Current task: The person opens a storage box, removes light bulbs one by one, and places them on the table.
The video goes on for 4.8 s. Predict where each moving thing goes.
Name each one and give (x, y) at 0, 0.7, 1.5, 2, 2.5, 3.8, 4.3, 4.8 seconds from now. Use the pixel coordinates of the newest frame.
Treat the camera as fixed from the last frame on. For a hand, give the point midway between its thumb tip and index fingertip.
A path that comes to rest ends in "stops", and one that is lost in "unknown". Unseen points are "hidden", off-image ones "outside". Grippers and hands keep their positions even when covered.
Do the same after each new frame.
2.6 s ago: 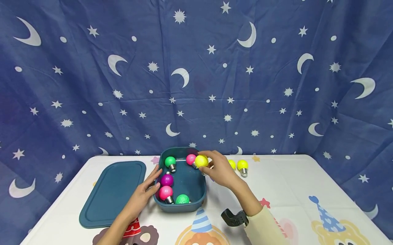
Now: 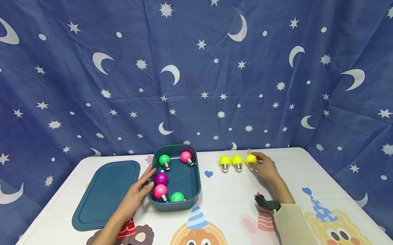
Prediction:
green light bulb: (177, 197) (177, 197) (177, 197) (177, 197) (177, 197) (173, 191) (173, 190) (178, 175)
right hand: (250, 158) (250, 157) (251, 149) (218, 151) (179, 172) (170, 182) (168, 190) (174, 175)

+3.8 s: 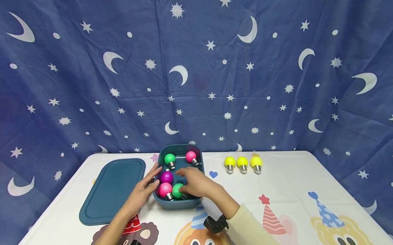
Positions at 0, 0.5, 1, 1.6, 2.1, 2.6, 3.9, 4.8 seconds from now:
green light bulb: (178, 191) (179, 190) (184, 175) (224, 158) (253, 150) (272, 156) (270, 162) (270, 163)
right hand: (176, 182) (174, 189) (180, 175) (220, 156) (251, 149) (270, 152) (268, 158) (271, 156)

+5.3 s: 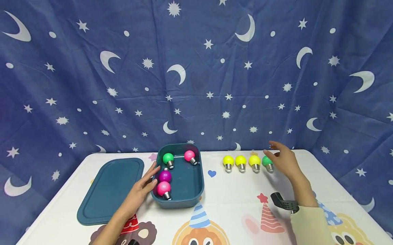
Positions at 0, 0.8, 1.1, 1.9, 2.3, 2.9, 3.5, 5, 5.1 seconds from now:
pink light bulb: (190, 157) (190, 157) (190, 157) (190, 157) (187, 156) (181, 161) (177, 168) (206, 161) (212, 163)
right hand: (267, 147) (228, 144) (207, 147) (182, 155) (182, 156) (180, 162) (175, 168) (205, 161) (210, 163)

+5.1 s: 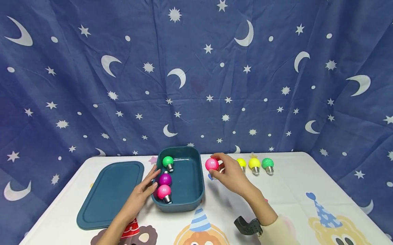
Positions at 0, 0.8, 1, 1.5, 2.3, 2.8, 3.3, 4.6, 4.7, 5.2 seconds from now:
pink light bulb: (212, 165) (230, 180) stops
right hand: (210, 166) (229, 178) (229, 179) (229, 179) (231, 176) (228, 173) (206, 171) (164, 184) stops

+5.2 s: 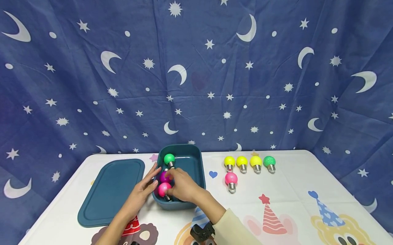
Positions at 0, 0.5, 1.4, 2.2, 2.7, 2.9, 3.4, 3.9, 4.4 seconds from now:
pink light bulb: (165, 190) (165, 189) (172, 178) (209, 164) (235, 166) (243, 171) (247, 180) stops
right hand: (165, 184) (162, 187) (168, 176) (206, 163) (232, 165) (240, 170) (244, 177) stops

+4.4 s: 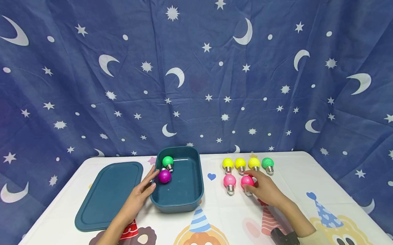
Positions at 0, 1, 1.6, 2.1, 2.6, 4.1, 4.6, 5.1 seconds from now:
right hand: (243, 180) (243, 179) (243, 180) (244, 178) (238, 169) (165, 173) (162, 176) (166, 182)

